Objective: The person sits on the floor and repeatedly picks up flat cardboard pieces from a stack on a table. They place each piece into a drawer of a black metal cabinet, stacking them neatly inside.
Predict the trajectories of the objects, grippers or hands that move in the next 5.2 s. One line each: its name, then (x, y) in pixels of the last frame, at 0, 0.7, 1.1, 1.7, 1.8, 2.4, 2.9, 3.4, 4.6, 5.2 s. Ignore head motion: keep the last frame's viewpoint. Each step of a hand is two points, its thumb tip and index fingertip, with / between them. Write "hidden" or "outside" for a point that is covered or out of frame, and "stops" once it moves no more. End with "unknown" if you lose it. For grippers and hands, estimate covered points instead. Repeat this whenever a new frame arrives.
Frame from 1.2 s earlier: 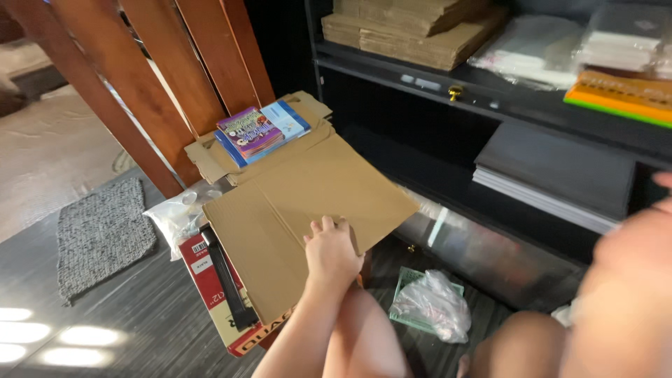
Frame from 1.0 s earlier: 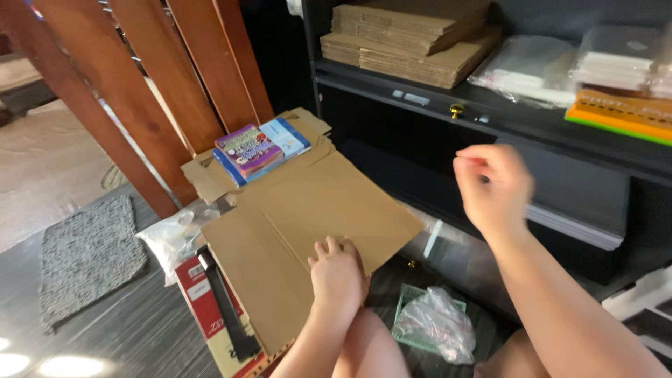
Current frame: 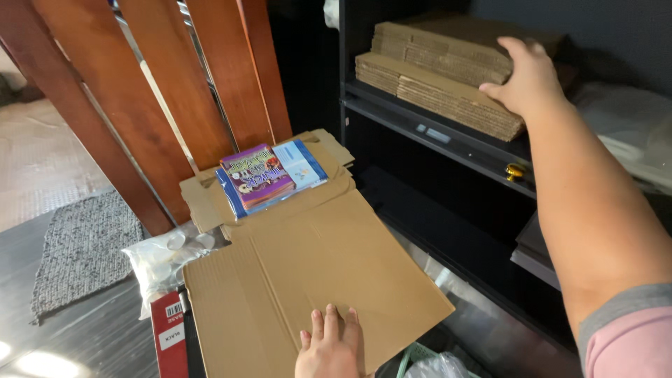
stack of flat cardboard pieces: (452, 47) (458, 53) (470, 89) (477, 93) stops
flat brown cardboard piece: (462, 33) (468, 35) (500, 67) (515, 65) (512, 63) (524, 68) (617, 212) outside (656, 281) outside
left hand: outside/(351, 316) (368, 376)/(348, 313) (379, 375)/(350, 312) (380, 91)/(374, 80) (382, 69)/(374, 44) (376, 59)/(372, 60) (354, 259)/(338, 218) outside (556, 252)/(534, 227) (570, 260)/(537, 232)
right hand: (484, 89)/(499, 44) (508, 107)/(490, 59) (538, 143)/(512, 97) (577, 107)/(573, 108) (574, 104)/(571, 100) (610, 108)/(620, 101) outside outside outside outside

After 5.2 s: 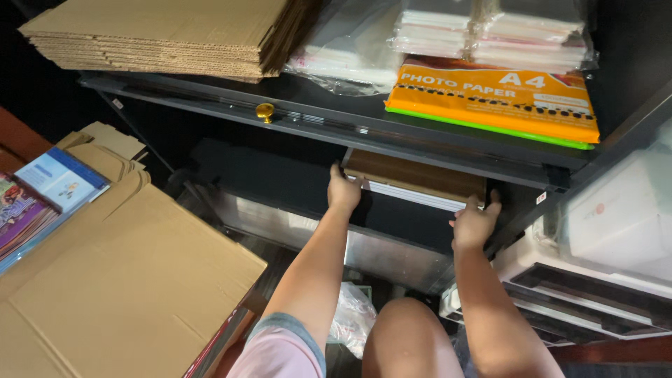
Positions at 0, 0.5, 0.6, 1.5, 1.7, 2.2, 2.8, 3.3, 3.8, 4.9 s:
flat brown cardboard piece: (416, 176) (303, 194) (303, 194) (303, 194) (303, 194) (303, 194) (303, 194) (303, 194) hidden hidden
flat brown cardboard piece: (163, 19) (163, 19) (163, 19) outside outside (48, 64) (361, 306) (384, 248) (402, 178) (405, 173)
left hand: (368, 175)/(341, 159) (338, 195)/(333, 181) (315, 193)/(311, 183) (3, 15)/outside outside outside outside (294, 282)/(280, 252) (350, 170)/(329, 154) (368, 178)/(338, 159)
right hand: (480, 193)/(498, 187) (385, 191)/(382, 184) (363, 179)/(359, 173) (234, 32)/(254, 27) (237, 23)/(256, 14) (340, 100)/(341, 73) outside/(542, 342) (486, 310)/(491, 292) (472, 194)/(488, 177) (452, 190)/(466, 181)

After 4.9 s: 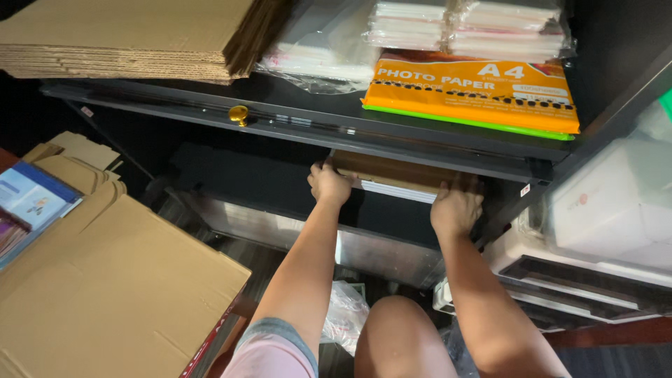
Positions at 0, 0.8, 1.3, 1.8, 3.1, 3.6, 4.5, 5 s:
flat brown cardboard piece: (397, 171) (88, 315) (88, 315) (88, 315) (88, 315) (88, 315) (88, 315) hidden
flat brown cardboard piece: (126, 22) (126, 22) (91, 7) (78, 8) (34, 70) outside (361, 264) (387, 188)
left hand: (359, 176)/(329, 159) (112, 154)/(120, 161) outside outside outside outside (291, 279)/(280, 249) (335, 175)/(318, 161)
right hand: (444, 184)/(457, 175) (284, 141)/(278, 134) (218, 53)/(236, 32) (206, 38)/(221, 33) (276, 41)/(283, 40) (396, 192)/(378, 135) (465, 289)/(478, 255) (467, 190)/(480, 180)

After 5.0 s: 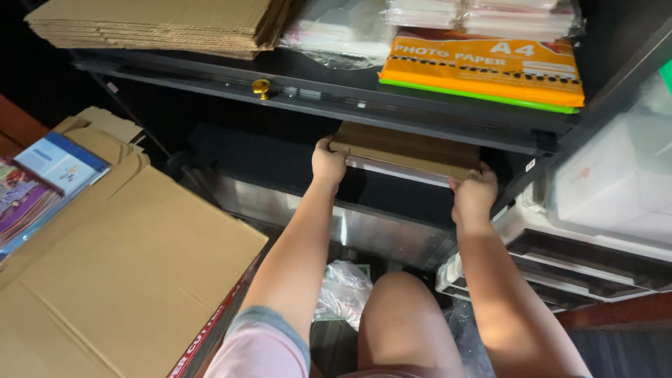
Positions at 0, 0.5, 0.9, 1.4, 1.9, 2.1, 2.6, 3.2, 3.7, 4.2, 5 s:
flat brown cardboard piece: (407, 150) (411, 142) (418, 136) (280, 160) (280, 160) (280, 160) (280, 160) (280, 160) (280, 160) hidden hidden
flat brown cardboard piece: (158, 11) (158, 11) (158, 11) (158, 11) (158, 11) (158, 11) outside outside (138, 85) (330, 287) (398, 161)
left hand: (352, 151)/(336, 137) (363, 157)/(347, 137) (365, 156)/(348, 138) (350, 197)/(353, 198) (140, 154)/(137, 143) outside outside outside outside outside (322, 175)/(306, 156)
right hand: (477, 168)/(490, 160) (466, 172)/(484, 161) (466, 171)/(485, 162) (426, 191)/(428, 183) (279, 67)/(276, 58) (245, 15)/outside (240, 31)/(240, 35) outside (379, 69)/(367, 44) unknown

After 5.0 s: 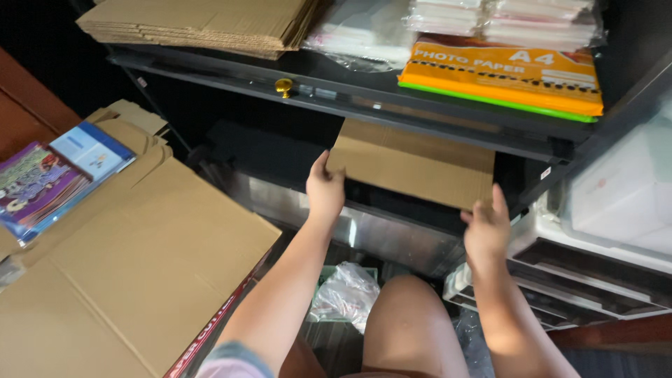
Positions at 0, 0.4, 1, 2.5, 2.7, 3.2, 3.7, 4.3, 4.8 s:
flat brown cardboard piece: (415, 163) (421, 151) (426, 149) (322, 144) stops
flat brown cardboard piece: (205, 13) (205, 13) (205, 13) outside outside outside outside (287, 198) (362, 250)
left hand: (341, 173)/(327, 154) (369, 141)/(352, 127) (384, 151)/(366, 130) outside/(34, 3) (82, 2)/(64, 10) outside/(72, 4) (23, 23)/(24, 22) (78, 314)/(70, 266) (257, 341)/(240, 291)
right hand: (483, 205)/(500, 188) (482, 161)/(501, 150) (480, 165)/(496, 149) (280, 31)/(307, 18) (268, 36)/(300, 18) (273, 24)/(305, 16) (291, 8)/(295, 2) (454, 243)/(435, 191) (489, 305)/(480, 261)

